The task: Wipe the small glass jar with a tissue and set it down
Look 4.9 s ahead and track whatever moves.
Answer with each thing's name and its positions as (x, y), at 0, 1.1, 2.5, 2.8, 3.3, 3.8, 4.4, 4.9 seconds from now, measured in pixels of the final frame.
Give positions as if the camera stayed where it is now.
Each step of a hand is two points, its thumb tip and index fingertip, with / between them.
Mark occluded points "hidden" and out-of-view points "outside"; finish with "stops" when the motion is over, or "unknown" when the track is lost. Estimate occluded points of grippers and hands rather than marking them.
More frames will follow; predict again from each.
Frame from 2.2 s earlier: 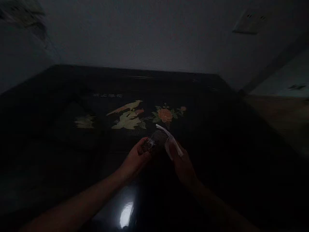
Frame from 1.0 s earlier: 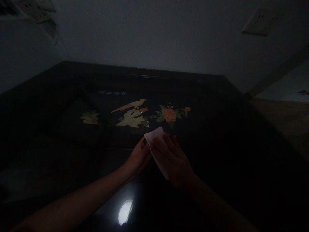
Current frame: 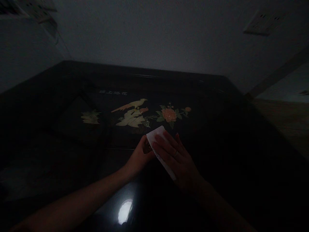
small glass jar: (150, 144) (155, 145) (158, 139) (161, 140) (162, 142) (161, 141) (156, 141) (161, 145)
white folded tissue: (158, 142) (172, 140) (179, 135) (181, 139) (176, 137) (177, 138) (168, 140) (175, 138)
left hand: (160, 149)/(155, 138) (162, 155)/(159, 137) (152, 144)/(159, 136) (155, 147)/(161, 138) (154, 148)/(163, 140) (158, 150)/(161, 136) (159, 148)/(159, 133) (162, 158)/(161, 135)
right hand: (166, 160)/(154, 143) (174, 146)/(168, 130) (183, 135)/(176, 130) (176, 141)/(172, 134) (180, 140)/(171, 127) (179, 139)/(171, 128) (172, 153)/(169, 135) (178, 140)/(169, 129)

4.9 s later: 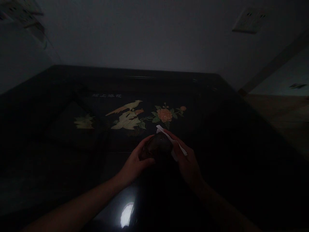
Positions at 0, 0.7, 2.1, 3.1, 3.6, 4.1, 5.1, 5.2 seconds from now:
small glass jar: (156, 146) (147, 146) (145, 148) (149, 142) (152, 142) (156, 143) (155, 140) (155, 139)
white folded tissue: (170, 139) (155, 142) (153, 141) (157, 139) (159, 138) (171, 142) (176, 140) (181, 136)
left hand: (158, 159)/(156, 136) (154, 150)/(154, 135) (157, 151)/(155, 139) (150, 144)/(154, 138) (154, 147)/(155, 136) (157, 154)/(154, 136) (151, 146)/(152, 134) (151, 147)/(152, 133)
right hand: (173, 140)/(164, 129) (159, 158)/(155, 143) (159, 157)/(148, 143) (162, 157)/(156, 139) (165, 151)/(160, 133) (171, 136)/(162, 131) (181, 143)/(172, 130) (185, 138)/(175, 129)

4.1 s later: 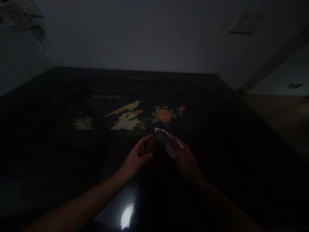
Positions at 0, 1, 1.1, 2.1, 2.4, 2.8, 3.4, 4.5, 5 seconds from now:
small glass jar: (155, 143) (154, 140) (154, 139) (157, 142) (149, 143) (148, 141) (152, 144) (151, 144) (155, 145)
white folded tissue: (170, 142) (175, 140) (180, 135) (172, 139) (158, 140) (174, 138) (169, 143) (161, 139) (169, 139)
left hand: (157, 154)/(154, 136) (151, 146)/(152, 134) (151, 147)/(151, 133) (150, 145)/(152, 138) (148, 143)/(154, 137) (138, 138)/(152, 137) (149, 148)/(157, 141) (153, 152)/(154, 136) (148, 153)/(153, 136)
right hand: (170, 136)/(161, 131) (180, 143)/(171, 130) (184, 138)/(174, 129) (174, 143)/(169, 131) (163, 154)/(158, 137) (176, 141)/(168, 128) (169, 148)/(164, 132) (167, 151)/(162, 133) (171, 139)/(164, 130)

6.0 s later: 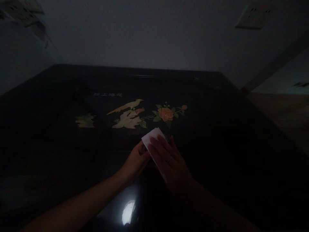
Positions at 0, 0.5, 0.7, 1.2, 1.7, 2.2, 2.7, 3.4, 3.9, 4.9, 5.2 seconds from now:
small glass jar: (146, 148) (153, 145) (155, 143) (153, 138) (157, 144) (153, 140) (155, 142) (151, 142) (148, 144) stops
white folded tissue: (154, 143) (161, 139) (168, 138) (169, 140) (169, 140) (170, 142) (151, 144) (159, 139) (153, 140) (153, 141) (155, 142)
left hand: (157, 149)/(157, 141) (158, 153)/(156, 135) (155, 148)/(158, 134) (145, 140)/(156, 134) (150, 148)/(159, 139) (148, 144)/(157, 135) (153, 144)/(157, 141) (153, 144)/(155, 137) (151, 141)/(153, 134) (152, 144)/(151, 139) (157, 153)/(149, 138)
right hand: (159, 160)/(150, 145) (168, 150)/(160, 134) (172, 142)/(165, 129) (170, 146)/(166, 130) (171, 144)/(168, 128) (171, 149)/(168, 131) (157, 161)/(153, 147) (165, 154)/(163, 138) (160, 155)/(149, 142) (160, 160)/(152, 147) (162, 157)/(157, 142)

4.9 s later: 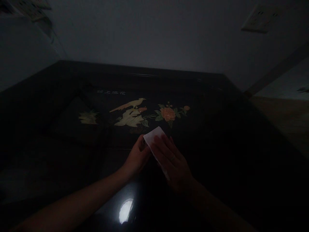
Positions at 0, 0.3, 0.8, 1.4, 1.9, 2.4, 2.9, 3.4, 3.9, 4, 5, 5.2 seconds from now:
small glass jar: (146, 144) (148, 144) (149, 144) (158, 146) (153, 142) (156, 144) (157, 143) (156, 143) (154, 147) (155, 143) (158, 141) (153, 136)
white folded tissue: (155, 140) (157, 142) (160, 140) (171, 138) (165, 142) (170, 140) (180, 134) (165, 141) (155, 143) (152, 144) stops
left hand: (154, 143)/(153, 138) (159, 153)/(150, 138) (159, 153)/(152, 136) (161, 165)/(153, 136) (159, 152)/(149, 133) (161, 158)/(153, 133) (161, 159)/(155, 133) (152, 147)/(156, 133) (151, 146)/(155, 134) (148, 141)/(152, 132) (150, 142)/(157, 138) (144, 135)/(153, 136)
right hand: (161, 160)/(154, 146) (163, 157)/(159, 142) (166, 156)/(161, 140) (173, 138)/(163, 130) (167, 154)/(165, 135) (172, 142)/(165, 131) (184, 135)/(175, 127) (168, 150)/(162, 133) (160, 160)/(153, 140) (159, 162)/(149, 144) (159, 161)/(149, 144) (160, 159)/(150, 143)

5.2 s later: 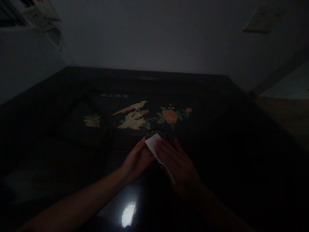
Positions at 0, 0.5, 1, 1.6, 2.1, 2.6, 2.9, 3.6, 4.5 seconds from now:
small glass jar: (155, 139) (161, 142) (154, 141) (154, 143) (155, 147) (152, 142) (157, 152) (149, 136) (158, 157)
white folded tissue: (156, 148) (155, 147) (162, 143) (162, 143) (159, 143) (161, 143) (159, 144) (158, 143) (160, 146)
left hand: (147, 137)/(156, 138) (153, 143)/(161, 142) (146, 138)/(155, 134) (149, 139)/(158, 136) (150, 139)/(158, 138) (146, 135)/(156, 134) (154, 145)/(161, 137) (142, 129)/(154, 129) (158, 148)/(164, 143)
right hand: (163, 162)/(153, 146) (161, 163)/(151, 148) (166, 157)/(158, 141) (166, 157)/(159, 142) (163, 157)/(155, 141) (165, 156)/(158, 139) (166, 157)/(160, 138) (165, 158)/(159, 143) (168, 159)/(158, 142)

